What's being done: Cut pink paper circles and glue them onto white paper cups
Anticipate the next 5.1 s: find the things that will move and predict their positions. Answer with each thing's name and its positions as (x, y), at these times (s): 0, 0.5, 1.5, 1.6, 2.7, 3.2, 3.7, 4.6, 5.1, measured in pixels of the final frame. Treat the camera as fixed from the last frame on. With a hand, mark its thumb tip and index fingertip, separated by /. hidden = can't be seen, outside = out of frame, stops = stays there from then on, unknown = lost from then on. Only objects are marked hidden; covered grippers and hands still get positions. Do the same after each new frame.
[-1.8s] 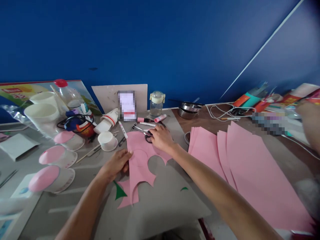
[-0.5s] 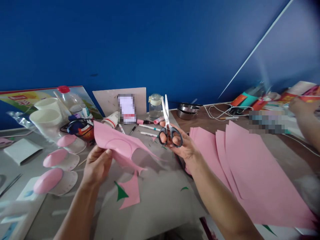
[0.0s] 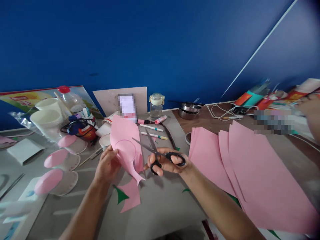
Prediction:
pink paper sheet with circular cutouts: (126, 145) (134, 146) (136, 144) (134, 143) (142, 143) (139, 144) (141, 142) (129, 134) (134, 136)
black-handled scissors: (158, 155) (161, 141) (151, 146) (154, 141) (148, 159) (144, 162) (148, 154) (163, 157) (159, 157)
left hand: (120, 150)/(118, 148) (127, 155)/(126, 154) (133, 150)/(129, 142) (133, 150)/(128, 140) (136, 152)/(139, 145) (127, 147)/(129, 147) (133, 151)/(135, 149) (120, 145)/(120, 144) (125, 145)/(125, 145)
right hand: (173, 157)/(152, 160) (164, 153)/(153, 144) (154, 154)/(147, 148) (160, 146)/(150, 145) (146, 166)/(142, 154) (144, 170)/(139, 160) (144, 163)/(143, 151) (160, 163)/(153, 156) (156, 162)/(152, 157)

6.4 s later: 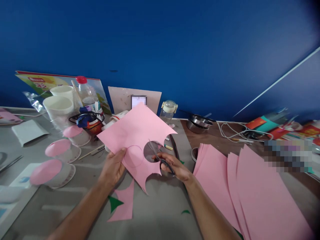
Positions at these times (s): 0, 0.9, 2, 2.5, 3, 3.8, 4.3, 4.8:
black-handled scissors: (160, 159) (158, 172) (156, 172) (157, 172) (156, 172) (154, 171) (154, 171) (155, 164)
right hand: (159, 164)/(152, 160) (148, 178)/(146, 168) (147, 174)/(147, 170) (148, 172)/(152, 173) (147, 171)/(150, 173) (146, 170)/(150, 173) (148, 167)/(150, 173) (153, 172)/(150, 172)

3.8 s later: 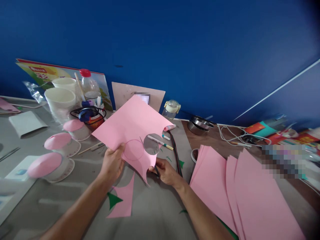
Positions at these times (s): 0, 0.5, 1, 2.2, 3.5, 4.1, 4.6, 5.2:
pink paper sheet with circular cutouts: (134, 131) (134, 130) (140, 133) (147, 144) (139, 133) stops
black-handled scissors: (155, 169) (155, 169) (157, 162) (159, 159) (155, 164) (160, 163) (158, 167) (157, 166)
left hand: (127, 142)/(126, 141) (129, 143)/(125, 145) (132, 145)/(130, 145) (139, 151)/(139, 150) (139, 149)/(136, 147) (134, 150)/(135, 143) (137, 149)/(136, 146) (138, 149)/(135, 148)
right hand: (147, 168)/(150, 171) (149, 165)/(151, 171) (154, 170)/(151, 170) (159, 166)/(154, 165) (148, 171)/(146, 168) (160, 172)/(156, 174) (149, 174)/(147, 169) (148, 171)/(155, 171)

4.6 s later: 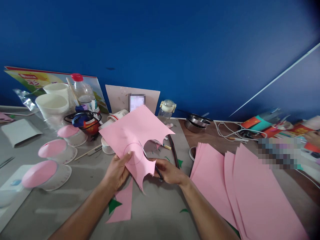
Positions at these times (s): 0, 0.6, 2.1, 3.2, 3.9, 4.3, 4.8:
black-handled scissors: (155, 168) (155, 168) (150, 163) (149, 163) (150, 165) (149, 165) (148, 162)
right hand: (147, 176)/(145, 171) (145, 173)/(153, 172) (146, 166)/(149, 170) (146, 166)/(149, 171) (146, 165)/(149, 172) (148, 165)/(147, 172) (151, 168)/(144, 169)

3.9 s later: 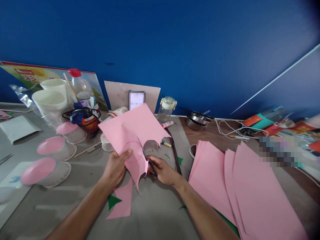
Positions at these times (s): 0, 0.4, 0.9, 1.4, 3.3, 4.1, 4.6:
pink paper sheet with circular cutouts: (134, 136) (134, 136) (136, 136) (137, 137) (141, 141) stops
right hand: (146, 163)/(148, 169) (148, 163)/(147, 169) (151, 166)/(144, 166) (152, 166)/(143, 166) unknown

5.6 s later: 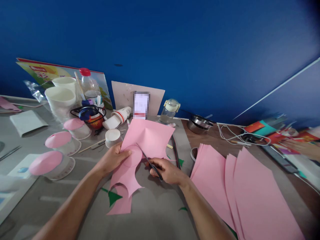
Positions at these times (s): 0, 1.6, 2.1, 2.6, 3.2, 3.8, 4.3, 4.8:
pink paper sheet with circular cutouts: (143, 144) (142, 147) (141, 147) (139, 151) (141, 148) (147, 173) (155, 152) (155, 152)
black-handled scissors: (150, 163) (150, 165) (150, 166) (149, 167) (170, 168) (170, 144) (181, 138) (182, 139)
left hand: (134, 152)/(135, 147) (131, 149)/(129, 154) (131, 148)/(130, 154) (131, 151)/(131, 157) (130, 147)/(129, 154) (139, 164)/(136, 171) (137, 154)/(140, 153) (139, 151)/(139, 152)
right hand: (148, 171)/(145, 168) (149, 173)/(145, 170) (149, 174)/(145, 170) (149, 176)/(144, 171) (179, 176)/(163, 170) (166, 150)/(167, 139) (176, 143)/(178, 139) (176, 143)/(177, 138)

